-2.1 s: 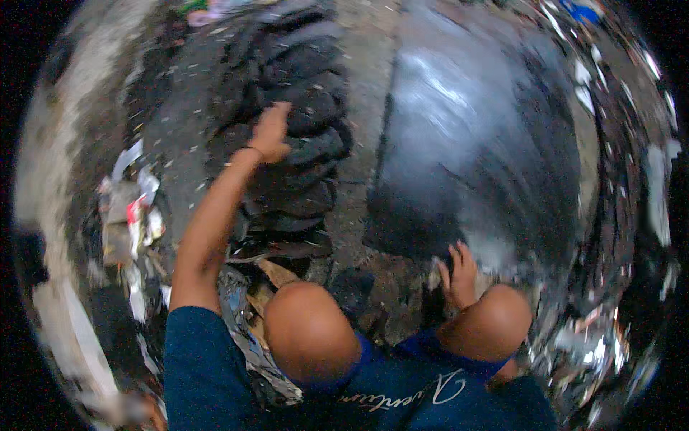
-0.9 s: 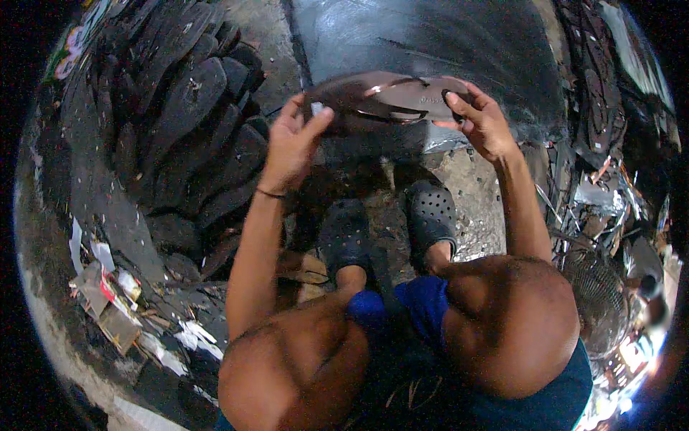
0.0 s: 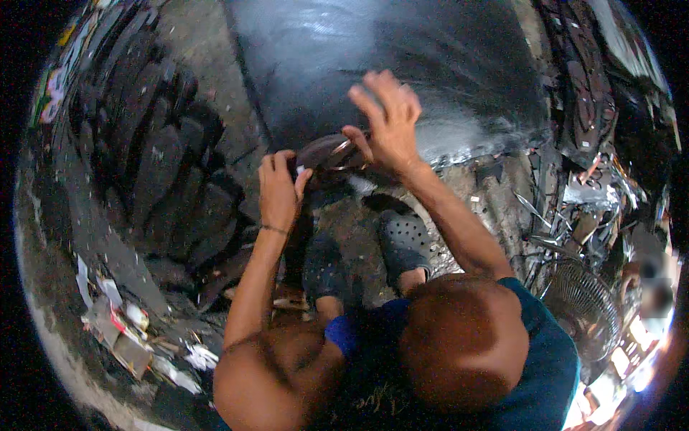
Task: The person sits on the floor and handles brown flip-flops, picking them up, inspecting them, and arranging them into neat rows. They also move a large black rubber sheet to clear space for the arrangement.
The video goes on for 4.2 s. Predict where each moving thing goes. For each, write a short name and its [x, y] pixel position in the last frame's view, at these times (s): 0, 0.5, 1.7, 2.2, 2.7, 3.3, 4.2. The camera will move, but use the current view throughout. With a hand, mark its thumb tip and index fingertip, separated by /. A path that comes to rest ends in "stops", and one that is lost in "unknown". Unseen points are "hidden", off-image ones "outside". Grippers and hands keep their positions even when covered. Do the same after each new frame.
brown flip-flop: [334, 156] [366, 153] [339, 152] stops
brown flip-flop: hidden hidden [147, 149] [274, 138] [338, 106] [331, 114] [320, 113]
left hand: [304, 173]/[289, 155] [351, 174]/[356, 130] [142, 190]/[130, 175] [226, 170]/[236, 161] [297, 128]/[278, 121] [292, 140]/[267, 126] [187, 230]/[141, 212]
right hand: [360, 119]/[375, 85] [414, 144]/[418, 143] [355, 129]/[359, 99] [314, 102]/[308, 60] [392, 94]/[401, 90] [392, 98]/[402, 99] [395, 107]/[412, 96]

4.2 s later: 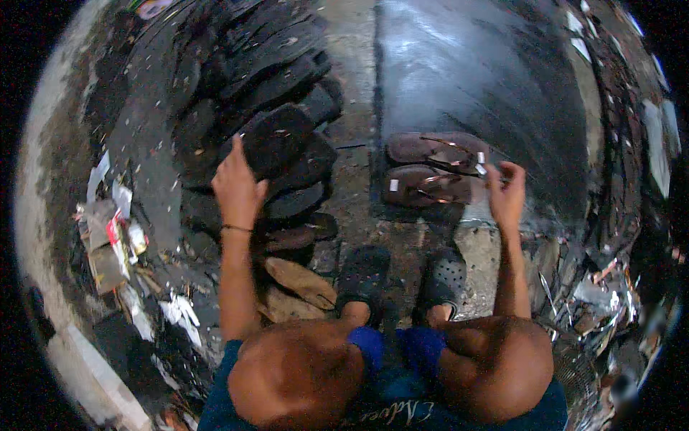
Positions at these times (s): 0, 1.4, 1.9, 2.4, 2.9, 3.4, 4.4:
brown flip-flop: [274, 138] [441, 114] [427, 108] stops
brown flip-flop: hidden hidden [208, 243] [208, 243] [208, 243] [197, 240] [525, 187]
brown flip-flop: [296, 232] [296, 232] [296, 232] [259, 244] [279, 231] [292, 239] [292, 239]
left hand: [266, 177]/[239, 132] [404, 117]/[394, 103] [277, 201]/[262, 176] [331, 293]/[327, 281] [327, 293]/[323, 283] [211, 257]/[196, 255] [492, 190]/[487, 173]
right hand: [491, 168]/[504, 165] [479, 122]/[496, 119] [484, 167]/[492, 162] [331, 243]/[315, 232] [350, 222]/[344, 211] [371, 223]/[364, 199] [562, 201]/[561, 190]

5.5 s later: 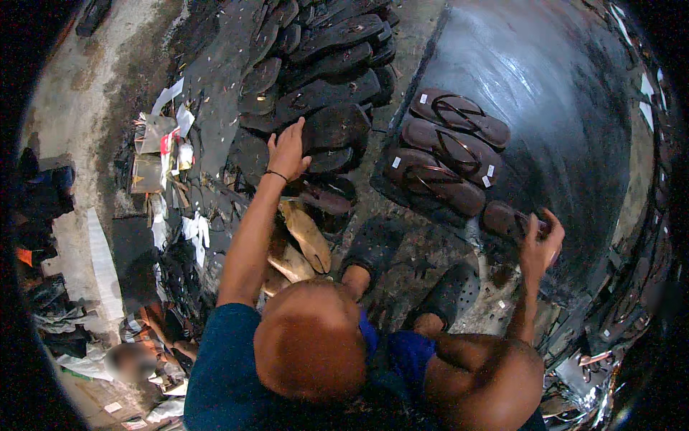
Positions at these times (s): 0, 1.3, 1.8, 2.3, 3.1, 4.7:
brown flip-flop: [328, 127] [541, 203] [548, 198] stops
brown flip-flop: hidden hidden [320, 147] [321, 138] [556, 166] [561, 170]
brown flip-flop: [323, 196] [323, 196] [323, 196] [323, 196] hidden [318, 180]
left hand: [304, 152]/[299, 117] [512, 186]/[508, 159] [396, 185]/[395, 147] [322, 165]/[315, 116] [525, 145]/[517, 129] [277, 177]/[274, 162]
right hand: [532, 220]/[546, 216] [566, 218]/[580, 224] [546, 206]/[559, 201] [450, 195]/[457, 175] [588, 196]/[591, 198] [369, 227]/[371, 210]

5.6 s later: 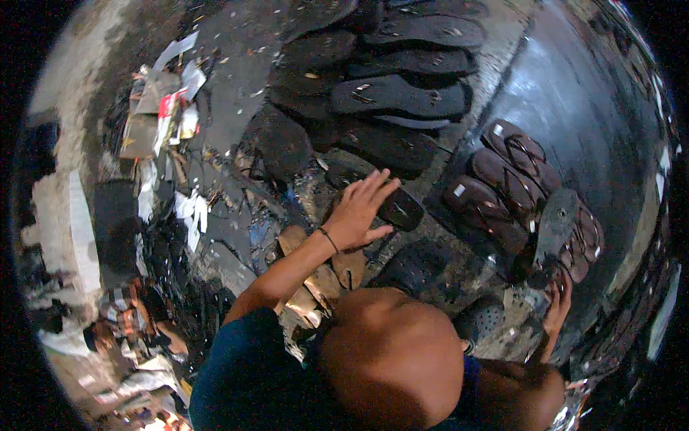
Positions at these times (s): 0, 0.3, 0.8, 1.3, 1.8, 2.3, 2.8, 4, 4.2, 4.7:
brown flip-flop: hidden hidden [308, 51] [243, 33] [571, 98] [533, 135] [543, 133] stops
left hand: [380, 219]/[391, 177] [287, 196]/[249, 182] [356, 74]/[327, 35] [234, 38]/[212, 34] [530, 64]/[528, 56] [503, 108]/[488, 93] [545, 187]/[556, 158] [513, 213]/[519, 207] [515, 203]/[524, 190] [531, 174]/[539, 157]
right hand: [557, 287]/[563, 270] [578, 278]/[587, 267] [567, 199]/[567, 169] [586, 184]/[592, 144] [615, 137]/[605, 134] [559, 163]/[567, 169] [552, 254]/[566, 250] [526, 231]/[529, 233] [564, 227]/[561, 228] [577, 188]/[581, 188]

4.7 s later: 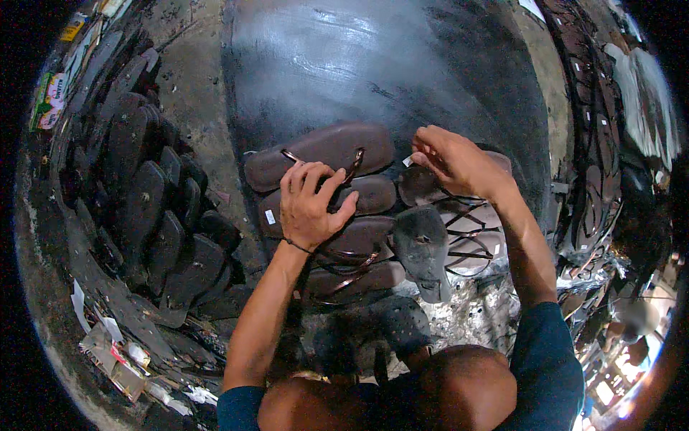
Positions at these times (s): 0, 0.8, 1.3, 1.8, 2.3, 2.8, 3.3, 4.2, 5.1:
brown flip-flop: [422, 251] [422, 251] [422, 251] [463, 233] [440, 216] [441, 227] [458, 132] [465, 133] [465, 133]
brown flip-flop: hidden hidden hidden hidden hidden hidden hidden [135, 222] [68, 134]
left hand: [351, 196]/[342, 172] [349, 194]/[340, 168] [389, 186]/[383, 143] [423, 174]/[409, 147] [424, 284]/[417, 252] [409, 228]/[403, 195] [410, 133]/[387, 115] [173, 255]/[160, 230] [142, 187]/[129, 91]
right hand: [417, 157]/[424, 149] [377, 127]/[377, 110] [406, 298]/[429, 272] [505, 274]/[491, 245] [432, 278]/[423, 263] [461, 274]/[459, 237] [496, 122]/[504, 111] [450, 196]/[456, 192] [157, 139]/[185, 131]

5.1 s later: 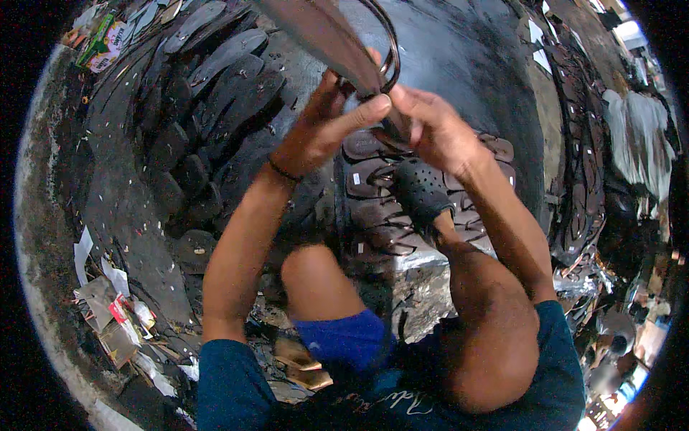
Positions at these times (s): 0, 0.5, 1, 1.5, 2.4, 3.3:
brown flip-flop: [334, 48] [395, 111] [395, 109] [395, 109] [395, 109] hidden
brown flip-flop: hidden hidden hidden [186, 251] [191, 235] [190, 198]
left hand: [380, 104]/[372, 57] [361, 116]/[345, 110] [371, 113]/[349, 93] [214, 181]/[182, 186] [221, 218]/[204, 261] [241, 236]/[222, 238]
right hand: [397, 88]/[369, 93] [429, 111]/[435, 108] [430, 110]/[447, 94] [297, 159]/[280, 143] [432, 154]/[416, 149] [240, 172]/[224, 175]

